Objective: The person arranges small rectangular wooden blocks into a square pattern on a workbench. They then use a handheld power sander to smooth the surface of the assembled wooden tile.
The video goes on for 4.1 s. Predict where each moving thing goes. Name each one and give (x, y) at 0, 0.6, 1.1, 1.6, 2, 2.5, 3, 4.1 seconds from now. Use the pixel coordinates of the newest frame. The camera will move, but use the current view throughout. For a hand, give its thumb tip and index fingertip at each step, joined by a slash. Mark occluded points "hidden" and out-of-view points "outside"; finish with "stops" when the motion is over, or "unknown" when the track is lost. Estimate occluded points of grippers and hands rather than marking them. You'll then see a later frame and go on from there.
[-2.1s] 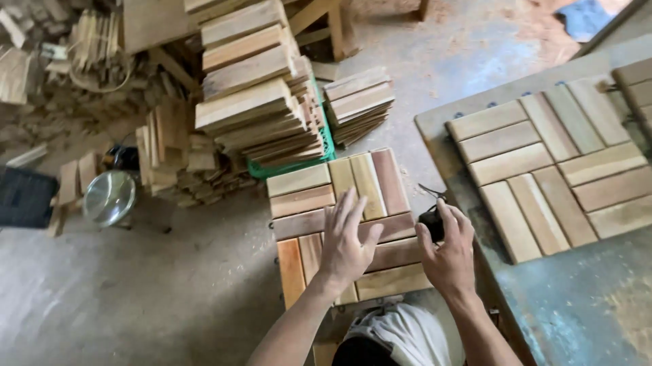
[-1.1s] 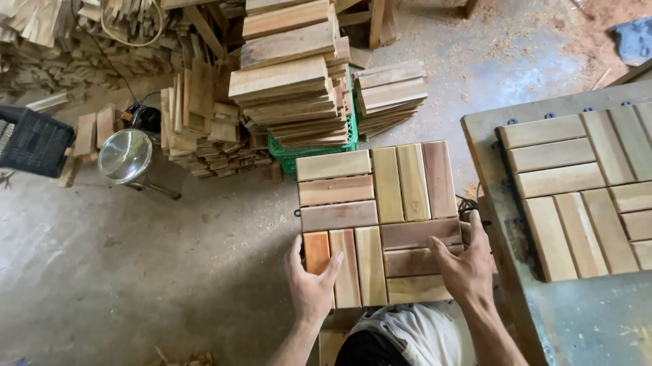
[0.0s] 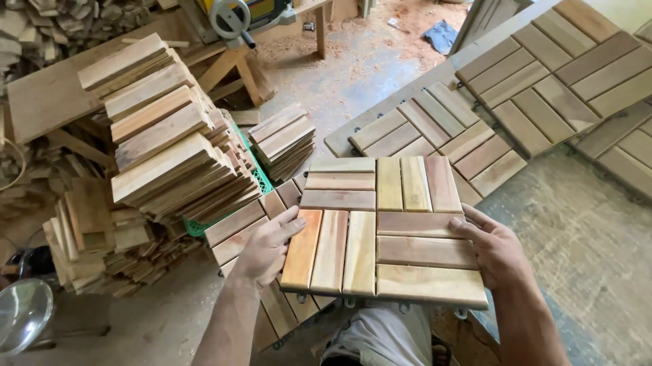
wooden deck tile with orange and yellow slats: (377, 224) (398, 190) (435, 160) (436, 159) (447, 151) (454, 148) stops
wooden deck tile with pale and brown slats: (250, 259) (250, 259) (250, 259) (250, 259) (250, 259) (279, 247) (285, 248) (277, 253)
left hand: (299, 222)/(292, 210) (367, 172)/(344, 142) (407, 124)/(403, 98) (412, 128)/(400, 99) (354, 163)/(345, 133) (263, 288)/(222, 293) (274, 295)/(245, 310) (259, 292)/(226, 309)
right hand: (454, 223)/(457, 204) (456, 222)/(473, 206) (464, 189)/(497, 190) (470, 184)/(502, 185) (466, 191)/(495, 188) (327, 246)/(339, 214) (323, 251)/(354, 232) (319, 244)/(342, 227)

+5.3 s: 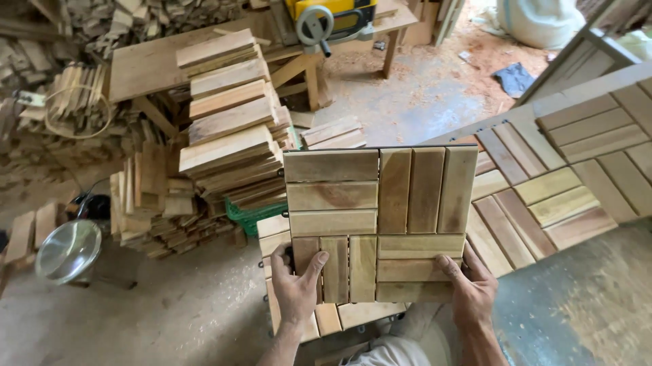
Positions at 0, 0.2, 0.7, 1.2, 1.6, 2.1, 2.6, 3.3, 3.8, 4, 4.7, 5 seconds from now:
wooden deck tile with pale and brown slats: (378, 230) (408, 228) (486, 207) (513, 190) (512, 184) stops
wooden deck tile with dark red slat: (321, 305) (321, 305) (321, 305) (321, 305) (321, 305) (321, 305) (321, 305) (327, 256) (325, 263) (324, 262) (351, 245) (460, 203)
left hand: (322, 255)/(295, 243) (355, 245)/(327, 228) (457, 175)/(420, 154) (499, 148)/(474, 134) (498, 145)/(471, 130) (491, 149)/(461, 134) (489, 184)/(471, 155) (298, 286)/(253, 278) (290, 286)/(256, 297) (288, 285)/(254, 304) (291, 273)/(273, 276) (343, 213)/(326, 221)
right hand: (441, 258)/(456, 232) (474, 268)/(490, 245) (525, 270)/(531, 261) (506, 237)/(554, 263) (508, 233)/(555, 255) (521, 230)/(564, 251) (515, 233)/(550, 250) (374, 282)/(396, 255) (366, 277)/(389, 266) (372, 272)/(397, 263) (401, 265)/(419, 249) (463, 250)/(484, 242)

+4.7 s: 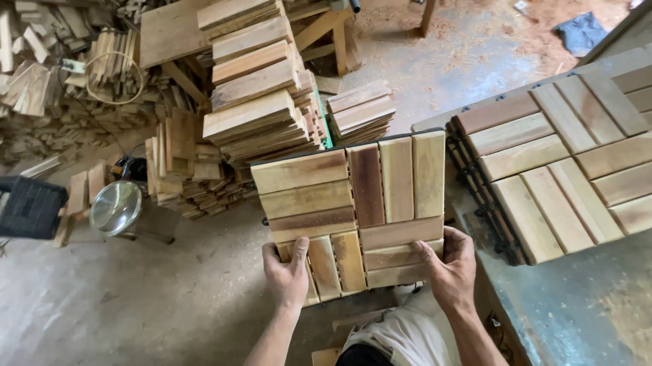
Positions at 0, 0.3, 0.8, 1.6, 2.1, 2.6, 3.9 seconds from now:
wooden deck tile with dark red slat: (358, 226) (422, 190) (596, 158) (596, 152) (614, 152) (584, 153) outside
left hand: (304, 245)/(288, 246) (359, 188)/(342, 195) (586, 104)/(508, 64) (585, 118)/(530, 100) (582, 123)/(549, 82) (547, 116)/(493, 96) outside/(642, 315)
right hand: (419, 246)/(441, 230) (491, 236)/(517, 228) (600, 248)/(639, 254) (571, 224)/(634, 244) (573, 223)/(638, 238) (578, 223)/(611, 244) outside

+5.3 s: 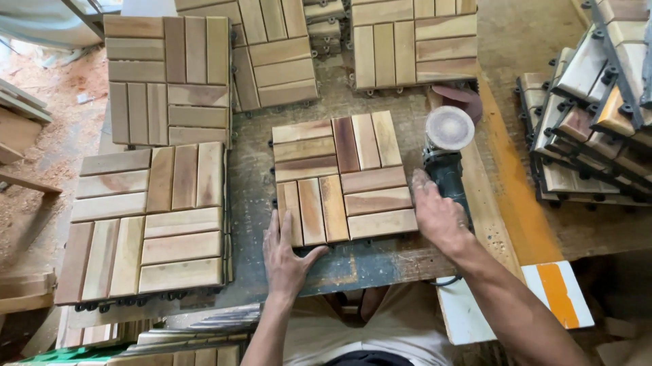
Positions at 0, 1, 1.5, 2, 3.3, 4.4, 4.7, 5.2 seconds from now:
handheld power sander: (447, 175) (447, 175) (447, 175) (448, 178) (434, 174) stops
worn sandpaper disc: (420, 180) (423, 188) (504, 106) (481, 92) stops
left hand: (331, 250)/(289, 210) (317, 249)/(286, 222) (316, 248)/(291, 217) (311, 241)/(283, 213) (312, 237)/(287, 213) (311, 239)/(286, 213) (307, 229)/(290, 216) (344, 137)/(315, 121)
right hand: (422, 208)/(415, 189) (428, 190)/(432, 193) (511, 110)/(506, 111) (428, 197)/(466, 175) (419, 187)/(452, 163) (414, 183)/(452, 160) (416, 182)/(456, 160) (418, 184)/(456, 164)

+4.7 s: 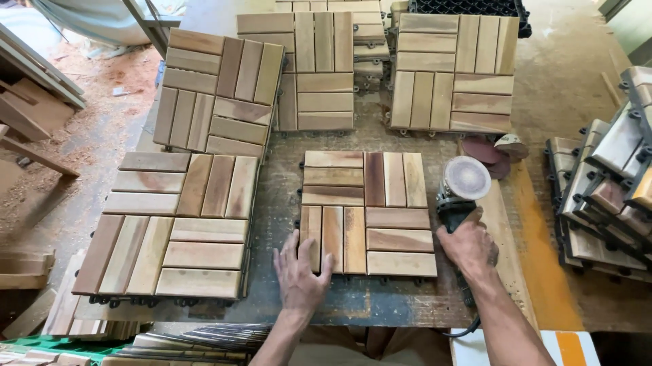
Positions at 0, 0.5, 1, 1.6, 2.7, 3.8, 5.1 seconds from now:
wooden deck tile with dark red slat: (365, 208) (366, 209) (373, 223) (375, 230) stops
handheld power sander: (461, 216) (464, 217) (461, 216) (462, 215) (448, 244) (424, 240) (415, 206)
left hand: (329, 257)/(314, 241) (377, 172)/(350, 151) (366, 194)/(343, 167) (360, 205)/(345, 181) (421, 305)/(408, 269) (422, 247)/(408, 262) (356, 244)/(310, 222)
right hand: (442, 225)/(484, 210) (445, 228)/(484, 214) (443, 217)/(473, 214) (463, 217)/(433, 184) (467, 222)/(467, 219) (419, 217)/(432, 225) (386, 179)/(416, 160)

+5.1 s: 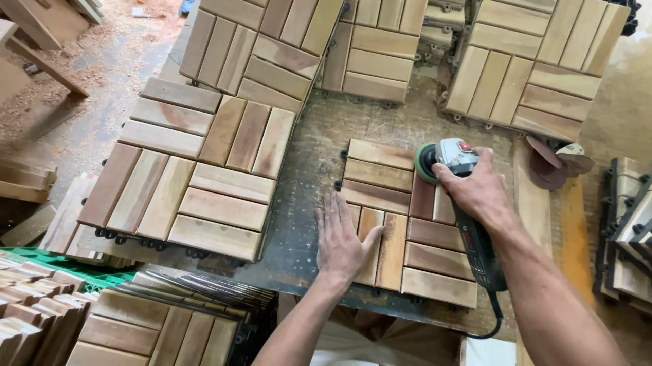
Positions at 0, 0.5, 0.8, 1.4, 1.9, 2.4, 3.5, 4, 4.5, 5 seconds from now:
handheld power sander: (466, 203) (406, 181) (395, 182) (421, 187) (454, 194) (515, 223) (403, 215) (410, 219) (477, 223) (509, 242)
left hand: (387, 230)/(341, 196) (380, 228)/(338, 195) (377, 226)/(339, 195) (375, 227)/(340, 195) (377, 226)/(343, 195) (383, 228)/(340, 190) (324, 208)/(314, 185) (314, 212)/(309, 187) (369, 221)/(352, 189) (372, 220)/(351, 184)
right hand: (441, 167)/(476, 152) (373, 149)/(407, 130) (356, 155)/(389, 133) (390, 156)/(423, 136) (425, 160)/(460, 144) (484, 177)/(521, 172) (365, 197)/(393, 168) (376, 201)/(404, 172) (450, 187)/(485, 169) (481, 203)/(508, 173)

